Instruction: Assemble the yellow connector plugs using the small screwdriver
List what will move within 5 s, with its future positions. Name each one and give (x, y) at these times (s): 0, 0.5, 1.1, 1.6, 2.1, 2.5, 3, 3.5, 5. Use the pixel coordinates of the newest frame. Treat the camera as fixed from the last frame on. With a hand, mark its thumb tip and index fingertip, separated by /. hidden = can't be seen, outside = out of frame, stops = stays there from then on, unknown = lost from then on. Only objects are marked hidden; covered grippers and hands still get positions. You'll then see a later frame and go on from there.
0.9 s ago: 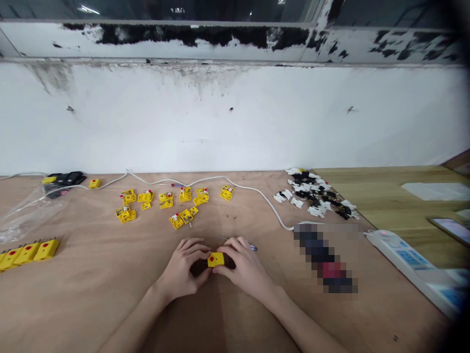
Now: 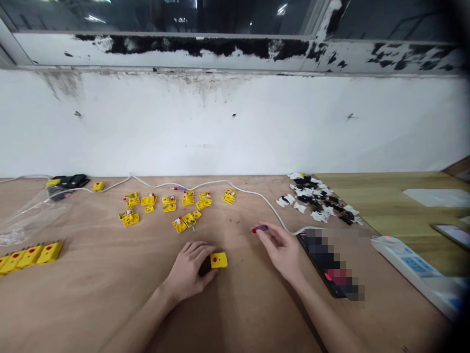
small red and blue screwdriver: (256, 230) (244, 212) (244, 211) (225, 234) (222, 235) (219, 240) (224, 241) (225, 241) (221, 249)
left hand: (215, 269)/(218, 252) (216, 272)/(218, 253) (218, 273)/(218, 249) (212, 263)/(214, 246) (207, 254)/(212, 256) (211, 257)/(215, 256) (218, 269)/(219, 255) stops
right hand: (260, 232)/(259, 225) (245, 211)/(245, 204) (244, 210)/(243, 202) (228, 231)/(225, 219) (225, 233)/(223, 221) (220, 242)/(219, 227) (224, 239)/(221, 227) (226, 241)/(223, 228) (223, 249)/(213, 245)

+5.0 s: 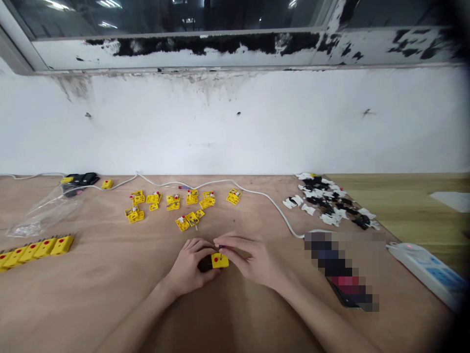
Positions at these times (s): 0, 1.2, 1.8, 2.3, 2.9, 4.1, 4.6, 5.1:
right hand: (224, 249)/(213, 245) (223, 253)/(209, 236) (224, 245)/(223, 246) (233, 265)/(228, 256) (229, 257)/(223, 253) (223, 254)/(228, 257) (232, 272)/(232, 270) (226, 254)/(230, 257)

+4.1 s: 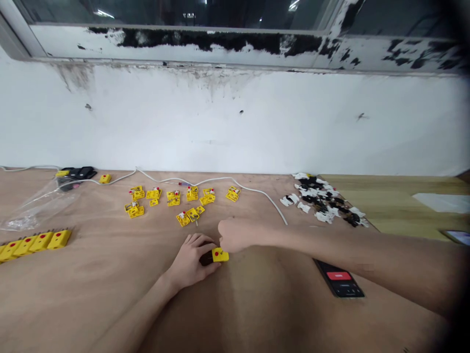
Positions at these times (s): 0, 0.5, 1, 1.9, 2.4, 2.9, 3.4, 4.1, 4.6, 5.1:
small red and blue screwdriver: (222, 247) (225, 246) (227, 245) (228, 249) (228, 251) (231, 241) (229, 245) (228, 247) stops
yellow connector plug with red dot: (220, 256) (215, 255) (220, 255) (219, 255) (203, 280) (144, 273) (146, 266) (90, 236) stops
yellow connector cover: (223, 255) (223, 254) (223, 252) (222, 255) (206, 278) (147, 273) (149, 264) (92, 235) stops
left hand: (219, 264)/(222, 250) (220, 263)/(221, 252) (220, 263)/(222, 249) (222, 264)/(223, 249) (203, 290)/(205, 270) (124, 273)/(126, 249) (148, 278)/(150, 267) (90, 244)/(84, 239) (92, 242)/(91, 233) (87, 244)/(86, 234)
right hand: (225, 246)/(230, 250) (233, 264)/(233, 262) (228, 247)/(232, 250) (233, 253)/(227, 258) (231, 250)/(223, 250) (229, 242)/(225, 245) (228, 245)/(222, 246) (227, 248)/(222, 248) (226, 250)/(222, 250) (225, 251)/(221, 252)

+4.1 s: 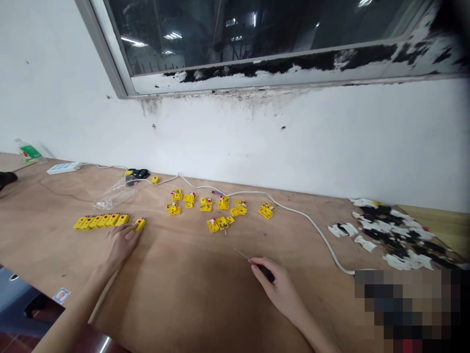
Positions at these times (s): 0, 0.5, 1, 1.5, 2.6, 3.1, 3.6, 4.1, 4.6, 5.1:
small red and blue screwdriver: (255, 265) (255, 265) (253, 267) (254, 268) (265, 259) (276, 252) stops
yellow connector plug with red dot: (140, 225) (141, 225) (140, 224) (129, 218) stops
yellow connector cover: (142, 224) (143, 224) (142, 223) (131, 218) (126, 218) stops
open yellow connector base: (213, 226) (213, 226) (213, 226) (213, 226) hidden (230, 256) (223, 251) (222, 252) (218, 248) (219, 246)
yellow connector cover: (222, 223) (222, 223) (222, 223) (222, 223) hidden (237, 253) (235, 253) (235, 253) (235, 253) (236, 238)
small yellow cover with hole: (230, 220) (230, 220) (230, 220) (230, 220) (235, 224) (252, 252) (247, 246) stops
small red and white insert: (212, 222) (212, 222) (212, 222) (212, 222) hidden hidden (224, 246) (215, 234) hidden hidden
left hand: (140, 231)/(136, 226) (141, 229)/(141, 222) (138, 230)/(138, 222) (130, 222)/(126, 220) (234, 230)/(235, 221) (245, 272)/(246, 240) (226, 257)/(228, 246) (215, 238)/(217, 230) (219, 254)/(225, 243) (220, 254)/(224, 242)
right hand: (254, 266)/(249, 264) (253, 267)/(248, 267) (251, 268)/(247, 268) (253, 268)/(248, 268) (267, 261)/(259, 256) (279, 254)/(272, 250) (277, 255)/(272, 250) (277, 255)/(271, 250) (262, 257)/(257, 244) (236, 246)/(238, 233)

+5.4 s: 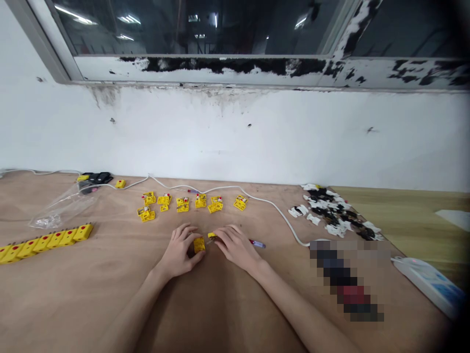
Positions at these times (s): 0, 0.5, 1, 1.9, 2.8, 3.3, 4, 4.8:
open yellow connector base: (199, 245) (199, 246) (208, 258) (216, 265) stops
yellow connector cover: (211, 235) (210, 240) (228, 257) (228, 259) (231, 260) (229, 258) (228, 242) (228, 242)
small yellow cover with hole: (228, 241) (228, 241) (228, 241) (232, 243) (245, 263) (246, 259) (244, 260) (244, 264)
left hand: (202, 251)/(204, 239) (201, 254)/(204, 239) (210, 268)/(212, 250) (213, 275)/(222, 258) (213, 270)/(220, 254) (196, 241)/(197, 234) (186, 232)/(187, 230) (205, 245)/(207, 247)
right hand: (219, 241)/(212, 236) (214, 247)/(208, 241) (235, 252)/(231, 249) (236, 251)/(232, 251) (250, 260)/(244, 258) (240, 267)/(230, 265) (248, 266)/(246, 268) (260, 244)/(258, 241)

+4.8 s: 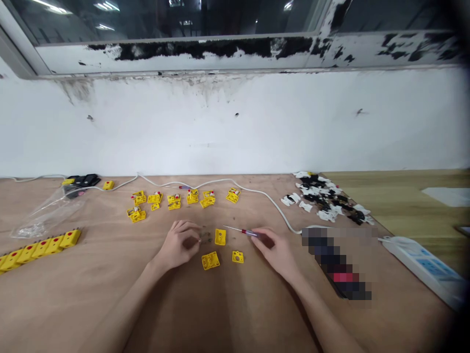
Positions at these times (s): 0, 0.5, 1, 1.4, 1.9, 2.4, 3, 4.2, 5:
small red and blue screwdriver: (245, 231) (263, 230) (241, 226) (213, 224) (216, 221) (221, 217) (215, 217) (211, 232) (221, 225)
small metal contact pin: (201, 238) (195, 257) (194, 254) (200, 259) (205, 261) (206, 261) (205, 260) (201, 251) hidden
left hand: (197, 242)/(199, 243) (195, 259)/(196, 256) (193, 256)/(196, 252) (200, 263)/(203, 258) (204, 266)/(208, 261) (205, 266)/(209, 260) (206, 264)/(208, 258) (202, 251)/(202, 254) (204, 269)/(212, 264)
right hand: (252, 236)/(251, 232) (269, 226)/(269, 222) (248, 225)/(251, 221) (216, 222)/(220, 217) (219, 219)/(222, 214) (223, 213)/(227, 209) (219, 214)/(223, 210) (215, 227)/(218, 221) (224, 223)/(224, 213)

